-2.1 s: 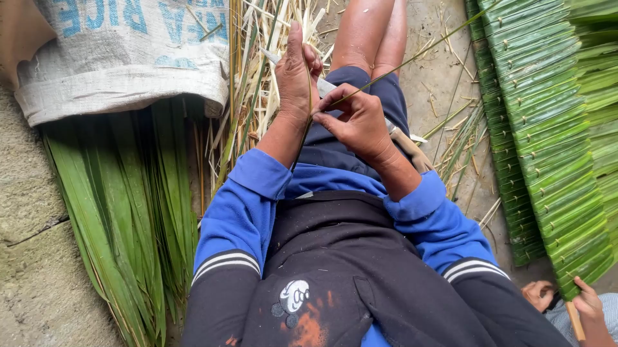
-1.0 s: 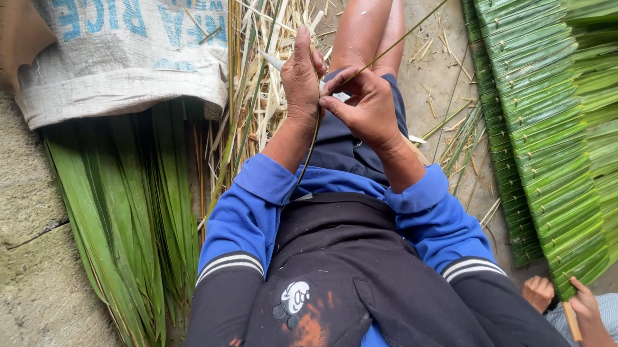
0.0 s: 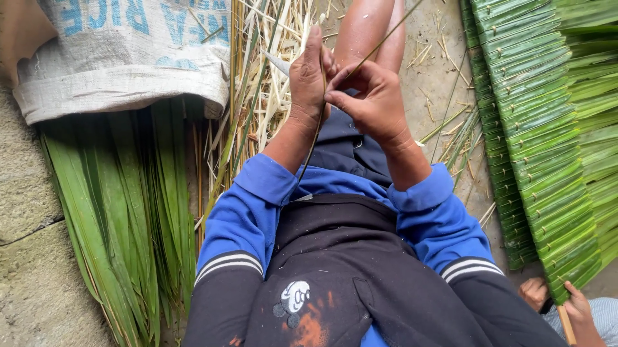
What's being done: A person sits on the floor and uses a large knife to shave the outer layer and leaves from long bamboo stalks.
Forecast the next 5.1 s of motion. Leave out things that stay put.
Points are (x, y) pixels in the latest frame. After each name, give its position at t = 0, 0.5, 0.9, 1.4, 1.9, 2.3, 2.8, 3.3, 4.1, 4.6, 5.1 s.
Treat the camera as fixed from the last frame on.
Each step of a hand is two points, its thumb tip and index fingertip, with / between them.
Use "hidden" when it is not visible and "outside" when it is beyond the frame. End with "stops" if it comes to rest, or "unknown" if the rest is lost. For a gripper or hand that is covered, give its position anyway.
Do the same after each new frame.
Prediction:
thin green bamboo strip: (348, 76) (344, 91) (352, 87) (343, 70) (342, 93) (361, 66) (354, 76) (346, 99) (354, 79) (350, 97) (353, 62)
left hand: (313, 35)/(321, 67) (284, 32)/(302, 59) (324, 39)/(339, 77) (299, 32)/(313, 62) (284, 32)/(300, 56) (335, 34)/(344, 74) (297, 25)/(315, 60) (289, 24)/(306, 57) (307, 32)/(322, 56) (299, 29)/(310, 58) (316, 30)/(325, 52)
right hand: (329, 100)/(336, 86) (320, 123)/(324, 111) (329, 111)/(334, 103) (323, 99)/(327, 84) (316, 126)/(322, 110) (343, 90)/(352, 75) (328, 105)/(338, 90) (321, 127)/(325, 115) (329, 107)/(336, 89) (322, 124)/(324, 112) (328, 89)/(339, 72)

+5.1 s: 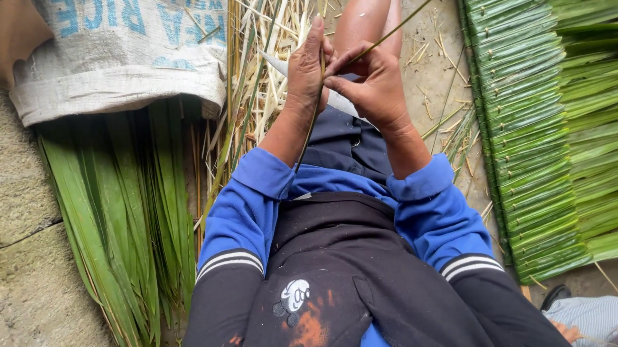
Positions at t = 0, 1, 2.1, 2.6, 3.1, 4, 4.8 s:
thin green bamboo strip: (352, 59) (363, 58) (336, 70) (332, 59) (332, 85) (344, 47) (330, 71)
left hand: (316, 26)/(325, 49) (329, 34)/(339, 65) (302, 18)/(317, 40) (293, 20)/(305, 49) (279, 20)/(296, 48) (315, 15)/(331, 41) (275, 45)/(294, 65)
right hand: (328, 86)/(339, 69) (338, 82)/(348, 68) (320, 98)/(324, 83) (321, 84)/(330, 63) (314, 115)/(320, 98) (334, 74)/(344, 50) (319, 113)/(324, 91)

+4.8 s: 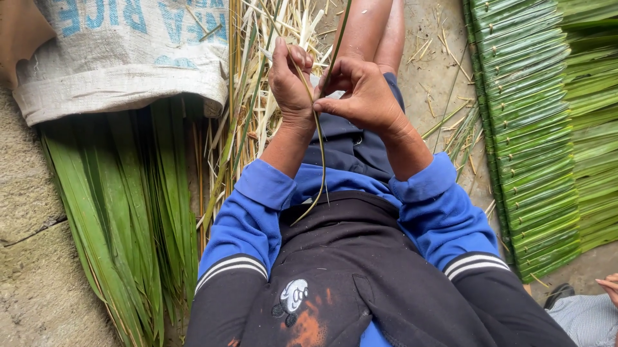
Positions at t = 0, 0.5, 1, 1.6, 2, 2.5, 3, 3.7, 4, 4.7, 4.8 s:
thin green bamboo strip: (330, 69) (349, 76) (316, 84) (316, 87) (325, 99) (326, 90) (380, 101) (388, 126) (405, 130) (466, 104) (458, 132)
thin tan bamboo strip: (301, 77) (286, 83) (299, 97) (263, 105) (248, 113) (266, 107) (308, 95) (293, 109) (292, 109) (237, 76) (242, 77)
left hand: (276, 44)/(294, 64) (256, 49)/(277, 65) (293, 72)/(303, 89) (265, 111)/(277, 126) (247, 120)/(265, 133) (289, 134)/(297, 154) (307, 132)/(320, 140) (306, 143)/(314, 140) (303, 142)/(313, 138) (252, 98)/(252, 100) (247, 102)/(244, 104)
right hand: (319, 112)/(324, 89) (330, 112)/(338, 88) (305, 117)/(311, 102) (298, 125)/(304, 113) (306, 141)/(309, 129) (303, 130)/(299, 122) (329, 132)/(325, 128) (344, 185)/(336, 188) (352, 189)/(343, 188) (461, 157)/(458, 155) (451, 175)/(450, 173)

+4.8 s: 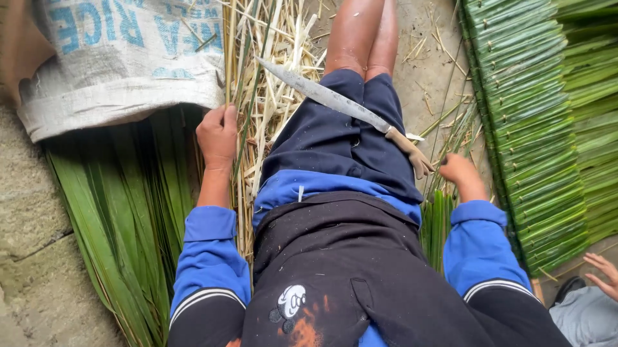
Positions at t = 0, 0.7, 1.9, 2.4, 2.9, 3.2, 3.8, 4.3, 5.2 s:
large knife with wooden handle: (345, 105) (345, 105) (347, 104) (343, 103) (356, 54) (348, 58) (362, 56) (362, 70) (294, 126)
thin tan bamboo strip: (228, 82) (219, 94) hidden hidden hidden hidden hidden hidden hidden
long pale bamboo stalk: hidden hidden hidden (267, 84) (290, 97) (308, 89) (302, 96) (292, 116) (348, 58)
left hand: (234, 107)/(231, 108) (216, 128)/(212, 128) (260, 122)/(254, 108) (258, 114)/(261, 111) (290, 110)/(291, 100) (311, 75)/(311, 72) (307, 143)/(292, 123) (271, 187)/(283, 175) (314, 147)/(323, 165)
right hand: (445, 169)/(445, 167) (416, 236)/(417, 247) (359, 128)/(361, 106) (364, 123)/(364, 105) (363, 109)/(372, 106) (376, 99)/(359, 104) (376, 109)/(384, 100) (377, 115)/(384, 113) (324, 154)/(318, 129)

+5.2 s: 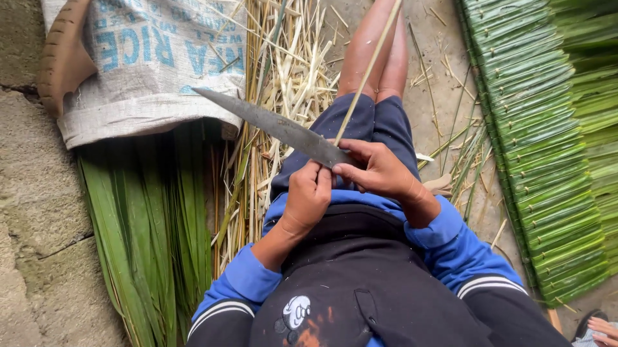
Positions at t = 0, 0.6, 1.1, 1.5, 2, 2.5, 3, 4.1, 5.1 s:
large knife with wooden handle: (309, 144) (308, 147) (309, 132) (377, 64) (323, 112) (372, 65) (330, 87) (330, 73) (287, 122)
long pale bamboo stalk: (364, 82) (360, 85) (355, 85) (370, 105) (357, 93) (354, 115) (336, 110) (322, 121) (294, 144)
left hand: (328, 165)/(336, 181) (325, 164)/(333, 179) (323, 164)/(331, 153) (319, 184)/(329, 169) (310, 183)/(318, 167) (292, 214)/(303, 200) (292, 181)/(288, 168) (282, 209)/(289, 213) (277, 182)/(288, 185)
right hand: (337, 171)/(332, 147) (336, 170)/(326, 142) (334, 156)/(333, 140) (382, 99)/(384, 83) (344, 137)/(347, 126) (378, 86)/(373, 74) (339, 111)/(343, 106) (340, 93)/(338, 81) (304, 137)/(303, 123)

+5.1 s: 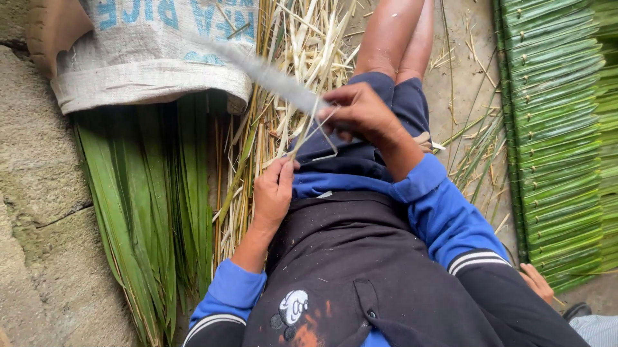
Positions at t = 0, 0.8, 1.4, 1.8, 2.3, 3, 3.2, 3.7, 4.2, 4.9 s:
large knife with wooden handle: (304, 99) (321, 60) (306, 91) (312, 88) (299, 117) (311, 122) (311, 121) (362, 77) (295, 100) (304, 124)
left hand: (289, 164)/(300, 167) (270, 196)/(271, 183) (301, 132)/(297, 107) (278, 119)/(261, 100) (279, 97)/(272, 102) (276, 103)/(271, 110) (277, 103)/(272, 111) (282, 114)/(279, 101) (296, 116)/(299, 108) (307, 130)/(309, 133)
right hand: (322, 117)/(320, 102) (333, 82)/(329, 68) (324, 110)/(324, 84) (326, 109)/(326, 84) (308, 124)/(314, 128) (341, 117)/(350, 105) (344, 147)/(361, 123) (382, 140)/(399, 138) (363, 134)/(375, 134) (367, 127)/(379, 134)

